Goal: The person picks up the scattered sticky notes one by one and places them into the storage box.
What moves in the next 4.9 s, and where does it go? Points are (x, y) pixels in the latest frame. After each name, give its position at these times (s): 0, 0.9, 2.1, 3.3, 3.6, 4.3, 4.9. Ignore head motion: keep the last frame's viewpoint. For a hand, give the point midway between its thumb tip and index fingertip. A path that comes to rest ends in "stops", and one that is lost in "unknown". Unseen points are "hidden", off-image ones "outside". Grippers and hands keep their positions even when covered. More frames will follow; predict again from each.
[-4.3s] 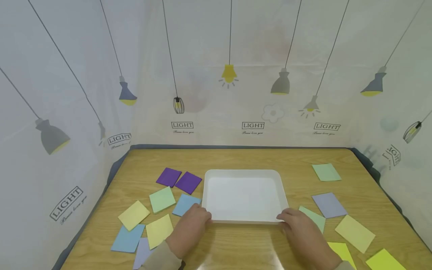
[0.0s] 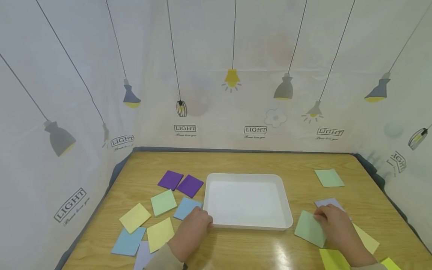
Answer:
light green sticky note pad: (311, 228) (314, 224) (297, 204) (272, 209) (271, 212) stops
right hand: (310, 213) (313, 210) (294, 190) (269, 194) (268, 197) stops

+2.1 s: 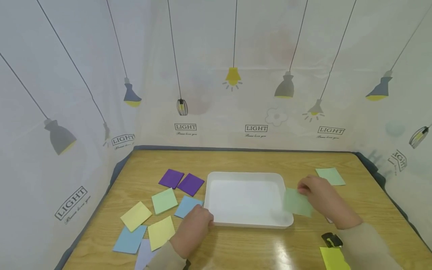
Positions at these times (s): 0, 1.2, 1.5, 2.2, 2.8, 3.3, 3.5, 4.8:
light green sticky note pad: (298, 202) (273, 208) stops
right hand: (294, 188) (270, 193) (269, 196) (269, 199) (267, 199) (268, 200) (268, 201) (268, 197)

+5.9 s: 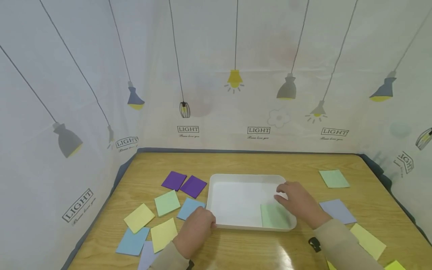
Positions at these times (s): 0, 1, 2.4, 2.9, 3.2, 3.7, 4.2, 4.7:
right hand: (273, 192) (294, 187) (323, 178) (323, 176) (325, 175) (323, 176) (324, 176) (328, 172)

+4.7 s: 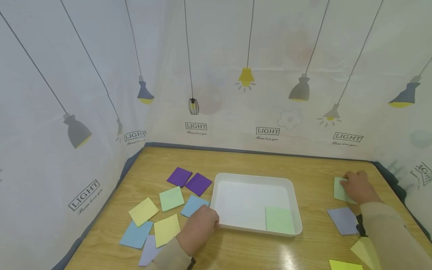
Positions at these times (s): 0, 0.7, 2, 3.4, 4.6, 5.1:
light green sticky note pad: (346, 191) (345, 187) (324, 185) (307, 193) (287, 207) (281, 215)
right hand: (339, 178) (339, 176) (318, 175) (301, 183) (280, 194) (274, 200)

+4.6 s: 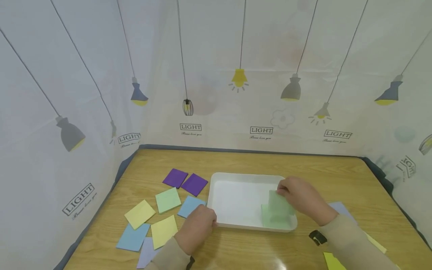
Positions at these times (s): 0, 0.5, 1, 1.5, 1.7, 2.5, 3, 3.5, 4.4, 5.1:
light green sticky note pad: (281, 203) (276, 211) (275, 213) stops
right hand: (275, 191) (269, 197) (268, 200) (267, 201) (267, 202) (267, 202) (267, 201) (268, 192) (284, 196) (297, 201)

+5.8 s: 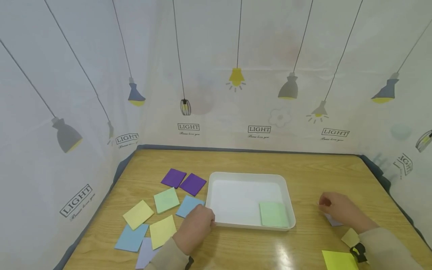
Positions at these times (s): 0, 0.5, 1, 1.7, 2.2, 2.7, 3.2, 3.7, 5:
lavender sticky note pad: (335, 215) (337, 213) (336, 213) (336, 212) (333, 209) (327, 204) (316, 196) (300, 190) (271, 188)
right hand: (314, 202) (318, 201) (318, 201) (320, 199) (322, 197) (316, 194) (309, 189) (294, 182) (267, 179)

